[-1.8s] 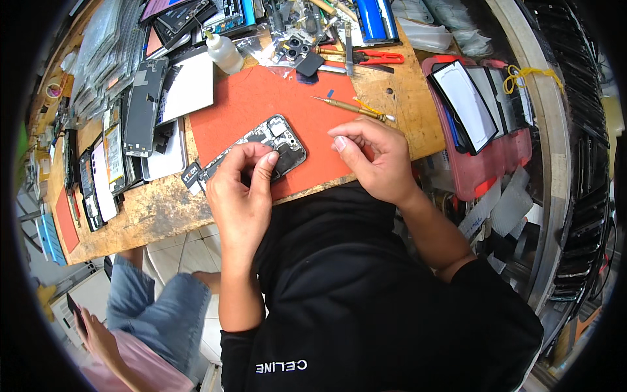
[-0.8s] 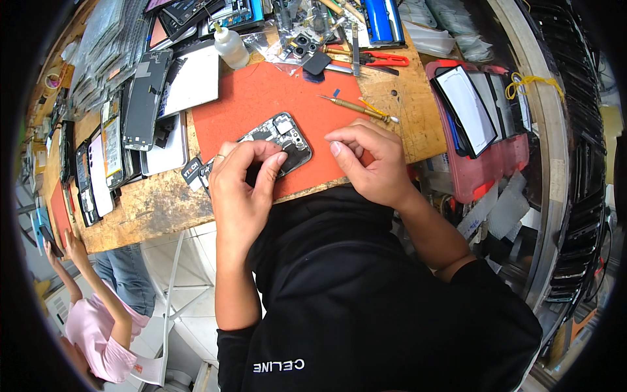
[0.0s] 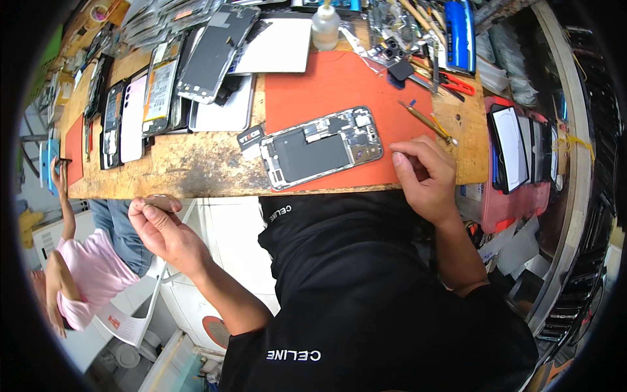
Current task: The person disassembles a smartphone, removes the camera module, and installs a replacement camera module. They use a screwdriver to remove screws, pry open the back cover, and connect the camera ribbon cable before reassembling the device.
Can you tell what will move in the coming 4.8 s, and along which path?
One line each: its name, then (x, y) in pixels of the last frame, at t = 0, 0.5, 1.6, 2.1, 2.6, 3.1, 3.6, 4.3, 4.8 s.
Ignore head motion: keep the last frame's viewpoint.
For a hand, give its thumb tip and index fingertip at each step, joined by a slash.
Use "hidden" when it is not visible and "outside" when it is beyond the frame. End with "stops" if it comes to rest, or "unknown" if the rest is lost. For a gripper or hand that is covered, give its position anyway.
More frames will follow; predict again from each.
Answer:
small metal shield plate: (164, 203) (165, 183) (174, 174) (201, 167) (240, 159) (291, 150) (334, 134) (296, 122) (317, 145)
pink toothbrush: hidden hidden hidden hidden hidden (412, 144) (403, 142) (360, 179) (443, 91)
left hand: (144, 205)/(150, 199) (152, 194)/(147, 185) (154, 178)/(154, 174) unknown
right hand: (398, 154)/(394, 149) (400, 152)/(397, 145) (417, 178)/(416, 167) (422, 168)/(417, 164) (452, 197)/(472, 177) (432, 152)/(431, 140) (418, 148)/(416, 143) (376, 195)/(382, 188) (450, 118)/(451, 94)

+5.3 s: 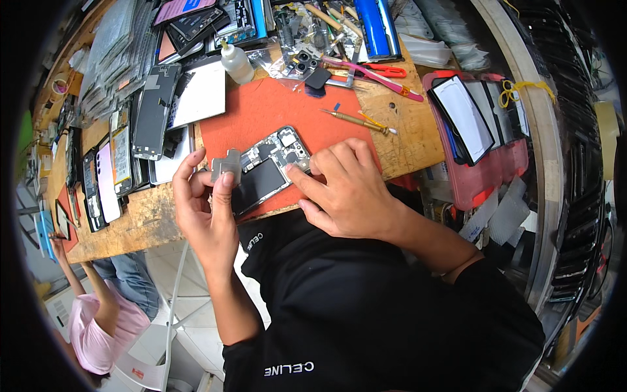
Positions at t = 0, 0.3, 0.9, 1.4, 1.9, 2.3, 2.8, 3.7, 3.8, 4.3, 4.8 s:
small metal shield plate: (226, 166) (275, 164) (225, 181) (257, 180) (274, 173) (294, 168) (294, 168) (296, 174) (297, 174) (297, 171) (293, 170)
left hand: (222, 172)/(213, 163) (263, 162)/(258, 159) (206, 181)/(226, 183) (238, 177)/(247, 182) (266, 173)/(264, 178) (285, 168)/(278, 164) (282, 168)/(274, 165) (284, 173)/(281, 165) (284, 174)/(281, 165) (283, 170)/(281, 161) (283, 194)/(285, 176)
right hand: (306, 207)/(296, 174) (329, 165)/(324, 149) (297, 215)/(285, 170) (296, 214)/(284, 166) (319, 192)/(311, 151) (344, 159)/(340, 144) (339, 165)/(333, 155) (333, 171)/(326, 162) (331, 180)/(320, 168) (317, 196)/(301, 178) (317, 196)/(302, 176)

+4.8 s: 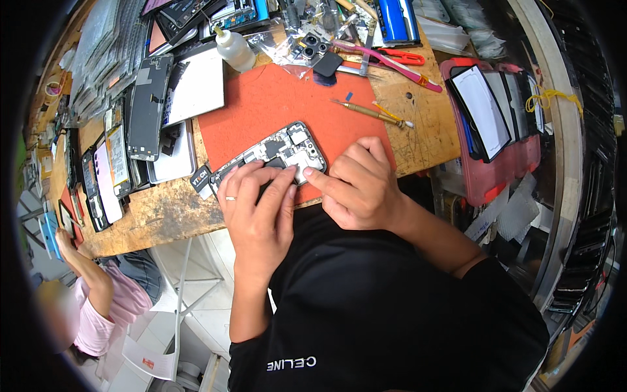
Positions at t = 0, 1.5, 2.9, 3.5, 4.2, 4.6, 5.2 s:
gold precision screwdriver: (370, 113) (370, 113) (240, 59) (325, 141) (341, 164) (340, 164) (379, 123)
left hand: (290, 189)/(292, 171) (311, 178)/(303, 174) (304, 172)/(301, 166) (301, 173)/(298, 170) (298, 176)/(296, 168) stops
right hand: (326, 191)/(311, 171) (381, 127)/(380, 112) (236, 64)/(229, 49) (330, 137)/(325, 108) (341, 163)/(334, 138) (339, 161)/(332, 136) (363, 129)/(366, 66)

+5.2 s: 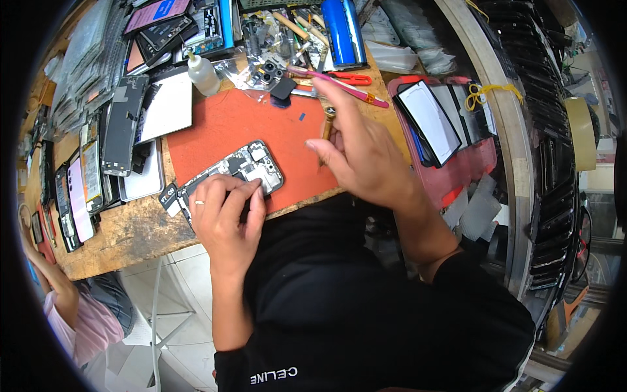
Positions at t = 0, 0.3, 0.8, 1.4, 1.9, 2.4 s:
pink toothbrush: (343, 86) (343, 86) (308, 65) (325, 70) (343, 87) (343, 87)
gold precision screwdriver: (326, 132) (293, 133) stops
slim gold precision screwdriver: hidden hidden hidden hidden (314, 134) (295, 158)
right hand: (315, 145)/(316, 87) (293, 144)/(292, 117) (310, 78)/(313, 75) (312, 66)/(321, 55) (298, 139)/(306, 125) (273, 165)/(287, 155)

